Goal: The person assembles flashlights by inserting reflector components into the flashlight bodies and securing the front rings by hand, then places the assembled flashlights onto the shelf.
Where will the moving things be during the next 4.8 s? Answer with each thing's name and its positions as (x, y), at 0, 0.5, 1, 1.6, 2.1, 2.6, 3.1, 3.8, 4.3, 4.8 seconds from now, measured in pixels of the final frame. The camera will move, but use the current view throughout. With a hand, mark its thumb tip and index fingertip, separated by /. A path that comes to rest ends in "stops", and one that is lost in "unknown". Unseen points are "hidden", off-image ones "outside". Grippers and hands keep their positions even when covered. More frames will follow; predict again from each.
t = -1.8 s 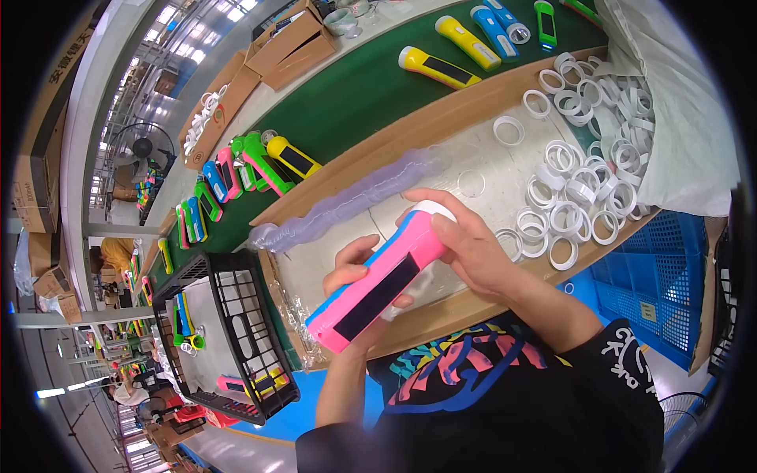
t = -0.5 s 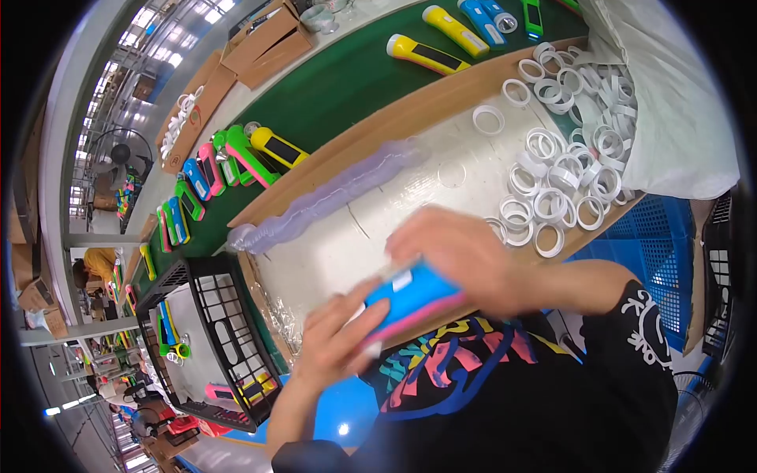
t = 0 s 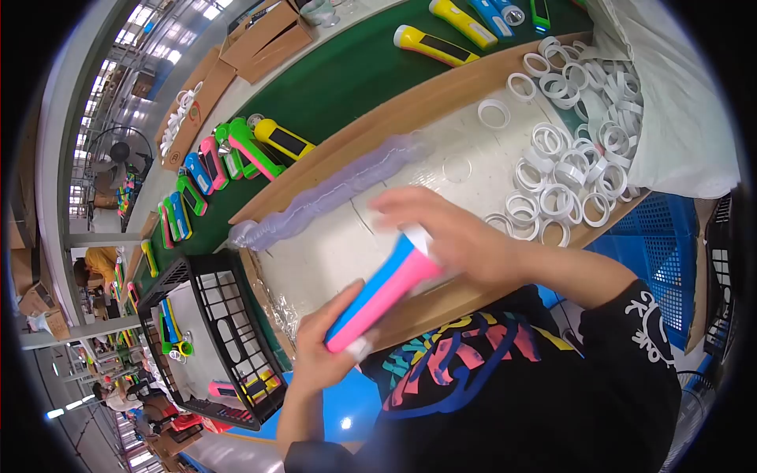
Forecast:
pink and blue flashlight: (382, 291) (413, 255) (415, 258) (455, 289) (445, 251) (336, 62) (375, 4) stops
yellow and pink flashlight: (284, 140) (284, 140) (284, 140) (284, 140) (284, 140) (284, 140) (284, 140) (323, 99) (347, 137) (377, 219)
white plastic ring: (422, 242) (416, 219) (411, 198) (451, 222) (453, 200) (399, 92) (342, 10) stops
white plastic ring: (493, 114) (493, 114) (493, 114) (493, 114) (493, 114) (497, 114) (477, 128) (449, 139) (447, 151) (445, 163)
left hand: (378, 332)/(371, 281) (388, 308)/(391, 254) (393, 284)/(414, 258) (465, 335)/(470, 303) (459, 288)/(433, 260) (375, 117)/(376, 106) (434, 192)/(437, 185) (349, 108)/(340, 105) (329, 210)/(328, 181) (347, 299)/(368, 249)
right hand: (422, 221)/(390, 230) (422, 183)/(404, 203) (431, 193)/(403, 179) (464, 222)/(445, 212) (460, 197)/(454, 193) (496, 129)/(501, 117) (481, 153)/(477, 114) (453, 174)/(442, 121) (446, 187)/(438, 125) (451, 196)/(437, 149)

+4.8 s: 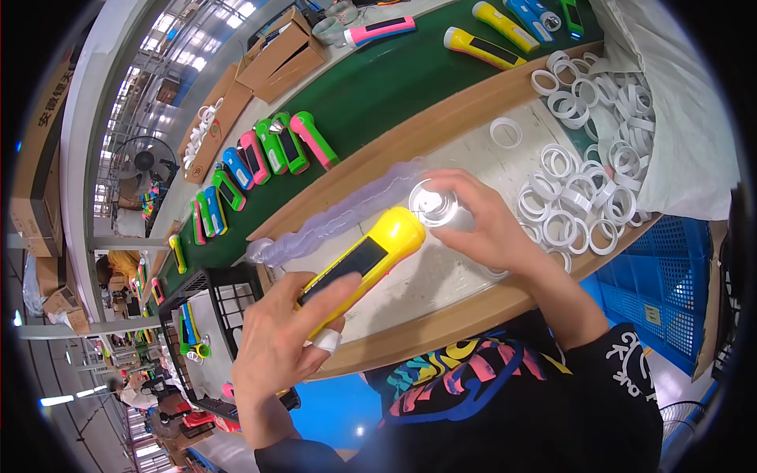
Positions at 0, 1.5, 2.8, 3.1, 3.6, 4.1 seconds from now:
yellow and pink flashlight: (361, 260) (422, 264) (426, 289) (436, 335) (441, 274) (476, 261)
white plastic ring: (433, 202) (465, 225) (442, 222) (466, 250) (456, 208) (473, 203)
left hand: (337, 325)/(354, 285) (390, 302)/(411, 269) (419, 308)/(443, 288) (454, 359)/(466, 328) (444, 302)/(445, 280) (475, 312)/(477, 288)
right hand: (443, 230)/(429, 185) (441, 196)/(426, 217) (455, 215)/(430, 201) (479, 249)/(464, 244) (470, 192)/(452, 194) (478, 193)/(468, 184)

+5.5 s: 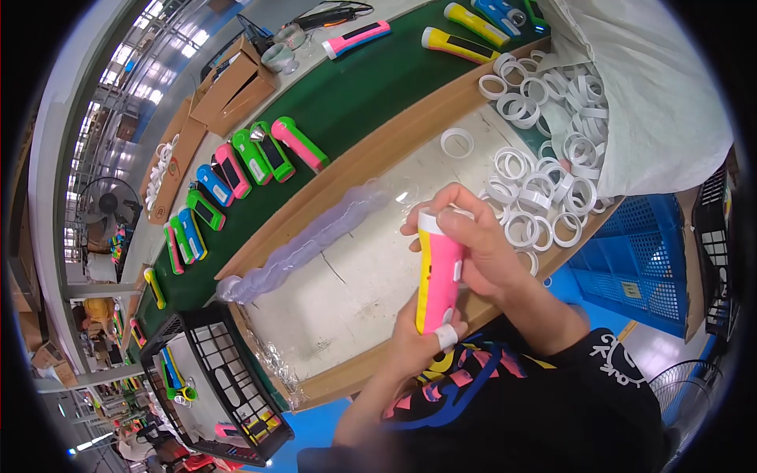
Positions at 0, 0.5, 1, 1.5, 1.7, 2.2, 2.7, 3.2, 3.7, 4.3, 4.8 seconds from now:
yellow and pink flashlight: (440, 274) (438, 296) (364, 172) (376, 61) (377, 41) stops
green and pink flashlight: (300, 143) (300, 143) (300, 143) (300, 143) (300, 143) (314, 120) (312, 157) (383, 255) (348, 263) (367, 328) (353, 350)
white plastic ring: (442, 220) (447, 248) (365, 114) (346, 75) (349, 51) stops
white plastic ring: (457, 143) (457, 143) (454, 142) (445, 159) (442, 163) (426, 173) (428, 173) (416, 185) (417, 220) hidden hidden
left hand: (464, 326)/(451, 297) (456, 337)/(443, 307) (371, 213)/(372, 205) (398, 207)/(400, 199) (385, 184)/(386, 183) (341, 143)/(333, 132) (283, 213)/(267, 190) (349, 340)/(342, 308) (307, 346)/(300, 277) (351, 363)/(341, 318) (343, 377)/(342, 333)
right hand: (440, 217)/(432, 208) (451, 251)/(453, 243) (451, 162)/(454, 138) (450, 180)/(439, 139) (446, 181)/(437, 136) (428, 198)/(417, 143) (433, 202)/(421, 149) (417, 222)/(405, 163) (426, 246)/(407, 196) (445, 286)/(404, 247) (444, 310)/(401, 286)

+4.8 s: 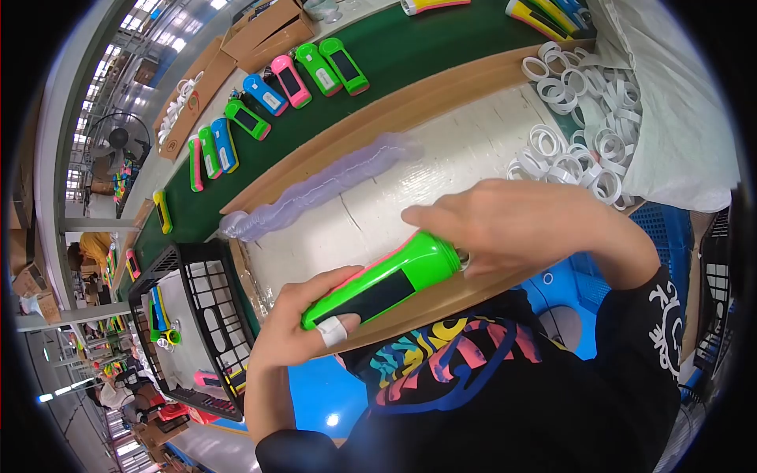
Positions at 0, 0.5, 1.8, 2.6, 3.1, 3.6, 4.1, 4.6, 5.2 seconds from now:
green and pink flashlight: (381, 281) (349, 268) (417, 223) (477, 224) (471, 243) (427, 85) (501, 15) stops
green and pink flashlight: (344, 65) (344, 65) (344, 65) (344, 65) (344, 65) (344, 65) (344, 65) (344, 65) (393, 47)
white plastic ring: hidden (423, 216) (449, 194) (472, 184) (486, 204) (438, 41) outside stops
white plastic ring: hidden hidden hidden hidden hidden (483, 231) (471, 160) (465, 130) (474, 121)
left hand: (354, 321)/(360, 272) (337, 320)/(329, 259) (381, 274)/(380, 225) (456, 291)/(458, 256) (466, 302)/(457, 258) (419, 116)/(402, 102) (392, 168)/(410, 151) (423, 78)/(414, 61) (388, 80)/(386, 70)
right hand: (476, 258)/(438, 223) (423, 233)/(390, 195) (435, 147)/(408, 170) (493, 171)/(459, 149) (502, 195)/(496, 189) (474, 245)/(482, 216) (465, 188)/(471, 149) (462, 155)/(461, 98) (471, 148)/(470, 95)

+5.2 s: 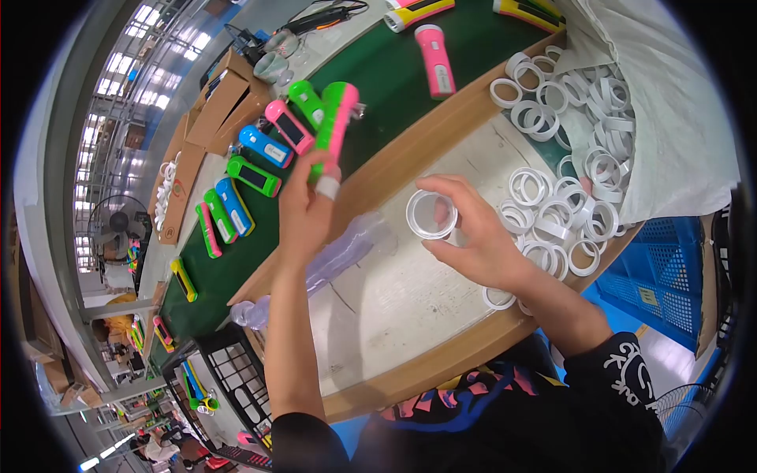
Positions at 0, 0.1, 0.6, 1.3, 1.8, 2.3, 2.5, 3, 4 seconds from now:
green and pink flashlight: (332, 130) (352, 155) (390, 180) (380, 274) (366, 317) (341, 346) (363, 347) (404, 310) (359, 355)
white plastic ring: (432, 213) (430, 215) (426, 227) (442, 185) (434, 214) (427, 256) (447, 259) (475, 196) (427, 253)
left hand: (336, 174)/(332, 161) (355, 214)/(345, 197) (405, 243)/(385, 218) (341, 351)/(330, 333) (339, 398)/(329, 379) (308, 417)/(290, 395) (327, 418)/(312, 399) (356, 387)/(354, 375) (358, 379)/(332, 353)
right hand: (435, 240)/(421, 186) (429, 246)/(414, 195) (427, 269)/(406, 223) (440, 228)/(450, 163) (433, 258)/(418, 214) (438, 303)/(419, 260) (446, 324)/(421, 249) (463, 250)/(451, 232) (415, 317)/(378, 296)

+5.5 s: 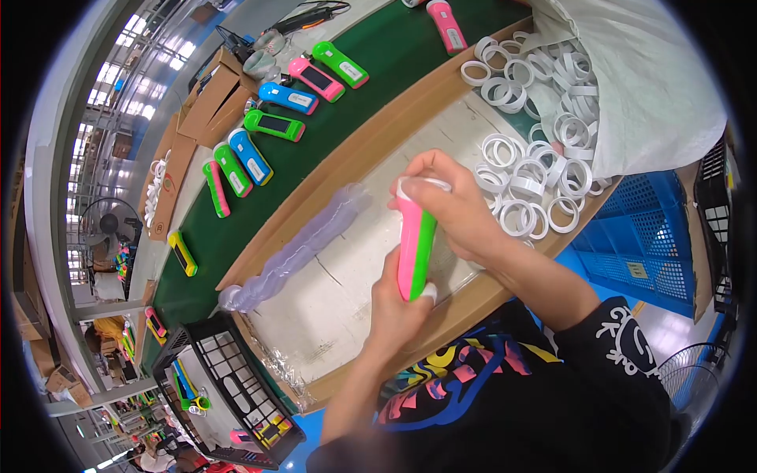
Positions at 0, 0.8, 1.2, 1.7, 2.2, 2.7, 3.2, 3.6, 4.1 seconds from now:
green and pink flashlight: (416, 239) (458, 225) (436, 227) (410, 49) (406, 54) stops
green flashlight with white switch: (341, 65) (341, 65) (341, 65) (341, 65) (335, 46) (266, 148) (232, 224) stops
pink flashlight with black panel: (316, 78) (316, 78) (316, 78) (316, 78) (316, 55) (247, 157) (215, 229) stops
blue and pink flashlight: (289, 98) (289, 98) (289, 98) (289, 98) (297, 74) (234, 167) hidden hidden hidden
green flashlight with black panel: (273, 124) (273, 124) (273, 124) (273, 124) (289, 98) (224, 182) hidden hidden hidden
blue and yellow flashlight: (250, 156) (250, 156) (250, 156) (250, 156) (250, 156) (213, 193) (181, 272) stops
white plastic ring: (422, 187) (465, 177) (450, 180) (441, 100) (428, 34) stops
white plastic ring: hidden hidden hidden hidden hidden (478, 223) (403, 183) (395, 195) (368, 237)
left hand: (436, 289)/(415, 247) (476, 300)/(468, 250) (439, 279)/(424, 240) (368, 66)/(345, 52) (362, 66)/(347, 55) (289, 166)/(281, 146) (318, 227)/(326, 198) (327, 227)/(329, 215) (335, 270)/(330, 260)
right hand: (408, 186)/(405, 175) (477, 154)/(460, 142) (437, 176)/(438, 159) (467, 216)/(476, 191) (471, 232)/(468, 197) (487, 242)/(475, 230) (395, 181)/(386, 170) (389, 186)/(381, 172) (371, 262)/(349, 212)

